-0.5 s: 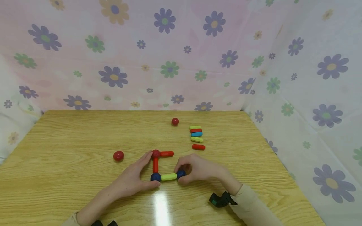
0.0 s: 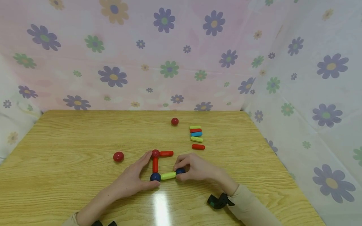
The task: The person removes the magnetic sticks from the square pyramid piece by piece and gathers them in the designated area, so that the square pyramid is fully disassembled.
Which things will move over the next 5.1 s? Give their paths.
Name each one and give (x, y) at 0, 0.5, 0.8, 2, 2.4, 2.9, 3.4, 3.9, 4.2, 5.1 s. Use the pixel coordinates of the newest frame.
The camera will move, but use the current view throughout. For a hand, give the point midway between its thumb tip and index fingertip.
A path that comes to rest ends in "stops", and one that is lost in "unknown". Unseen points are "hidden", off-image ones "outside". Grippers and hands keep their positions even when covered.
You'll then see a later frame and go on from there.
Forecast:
dark blue magnetic ball: (180, 172) (182, 170) (182, 165) (175, 134) stops
right hand: (178, 177) (179, 176) (178, 169) (177, 134) (177, 135) (178, 134) (167, 155) (162, 157) stops

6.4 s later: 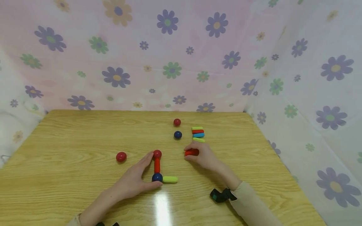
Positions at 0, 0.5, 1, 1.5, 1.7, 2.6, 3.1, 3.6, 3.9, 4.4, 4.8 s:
right hand: (187, 155) (189, 153) (190, 153) (190, 151) (188, 150) (169, 176) (168, 181) stops

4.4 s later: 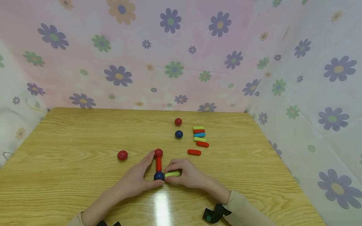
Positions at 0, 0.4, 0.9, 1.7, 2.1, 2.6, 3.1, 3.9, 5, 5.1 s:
yellow-green magnetic stick: (173, 174) (175, 173) (181, 166) (191, 154) (192, 153) (192, 153) (194, 153) stops
red magnetic ball: (158, 153) (158, 153) (158, 153) (158, 153) (158, 153) (158, 153) (158, 153) (168, 153) (174, 161) (174, 161)
dark blue magnetic ball: (159, 176) (160, 176) (160, 176) (160, 176) (160, 176) (160, 176) (160, 176) (160, 175) (150, 165) (150, 165)
right hand: (167, 179) (169, 178) (176, 170) (189, 156) (191, 154) (191, 153) (171, 150) (168, 153) (172, 164) (172, 165)

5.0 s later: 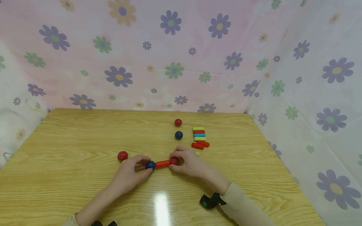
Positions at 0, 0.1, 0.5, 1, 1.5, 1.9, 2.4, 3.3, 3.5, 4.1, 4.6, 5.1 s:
red magnetic ball: (174, 161) (174, 161) (174, 163) (173, 164) (173, 164) (175, 159) (164, 135) (160, 128) stops
right hand: (172, 165) (172, 165) (171, 167) (171, 167) (172, 167) (172, 161) (165, 136) (159, 128) stops

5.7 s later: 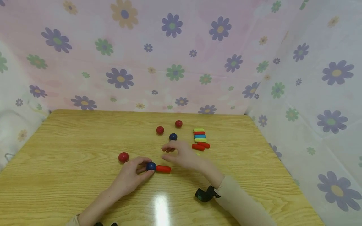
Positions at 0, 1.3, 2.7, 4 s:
red magnetic stick: (163, 169) (163, 167) (180, 156) hidden
dark blue magnetic ball: (151, 166) (151, 166) (153, 151) hidden
left hand: (156, 167) (156, 168) (158, 150) unknown
right hand: (165, 154) (158, 171) (177, 158) unknown

